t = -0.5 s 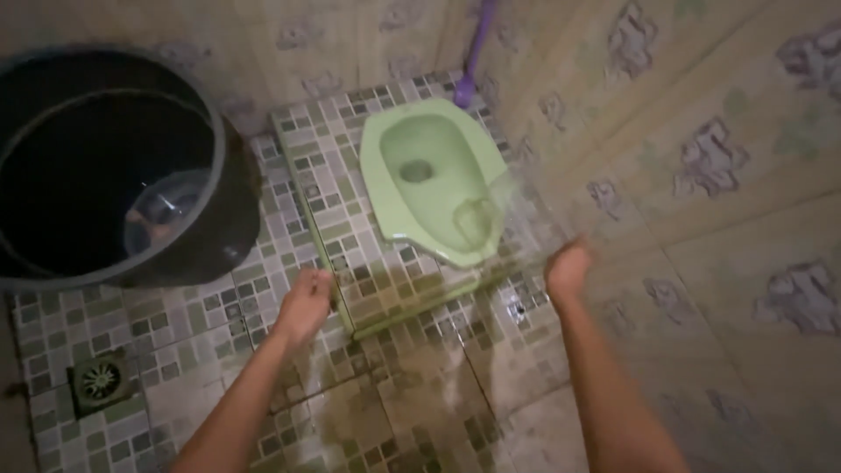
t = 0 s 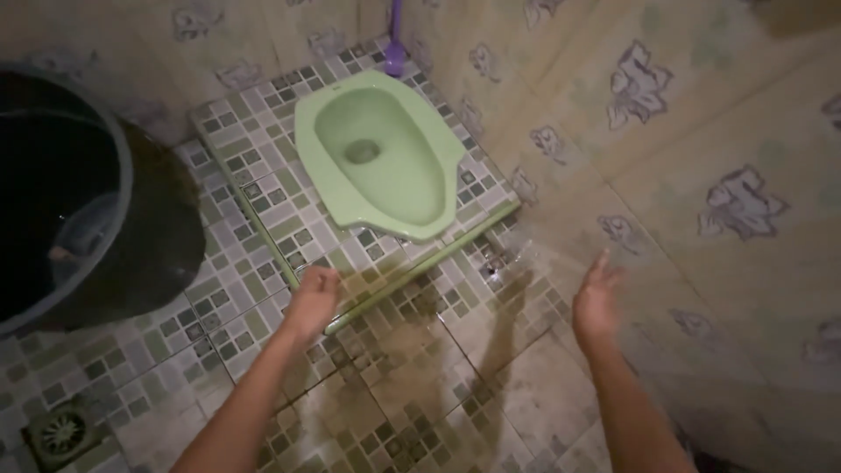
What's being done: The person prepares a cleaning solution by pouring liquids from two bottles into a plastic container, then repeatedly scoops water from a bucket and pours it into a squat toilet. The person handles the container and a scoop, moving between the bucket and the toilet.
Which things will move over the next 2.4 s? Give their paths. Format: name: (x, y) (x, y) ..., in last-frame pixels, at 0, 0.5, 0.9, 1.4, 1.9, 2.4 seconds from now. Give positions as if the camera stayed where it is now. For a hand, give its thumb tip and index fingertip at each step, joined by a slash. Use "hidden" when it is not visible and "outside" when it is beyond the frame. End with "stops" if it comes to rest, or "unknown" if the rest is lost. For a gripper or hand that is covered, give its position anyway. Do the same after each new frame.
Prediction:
clear plastic container: (559, 256) (605, 300) (582, 353) (574, 359) hidden hidden
left hand: (332, 274)/(330, 277) (435, 281)/(432, 281) (486, 300)/(488, 305) (487, 296)/(486, 302) (431, 214)/(425, 215) (281, 127)/(278, 130)
right hand: (591, 289)/(610, 255) (587, 344)/(599, 339) (563, 374)/(559, 368) (580, 362)/(573, 368) (545, 221)/(526, 230) (467, 123)/(454, 141)

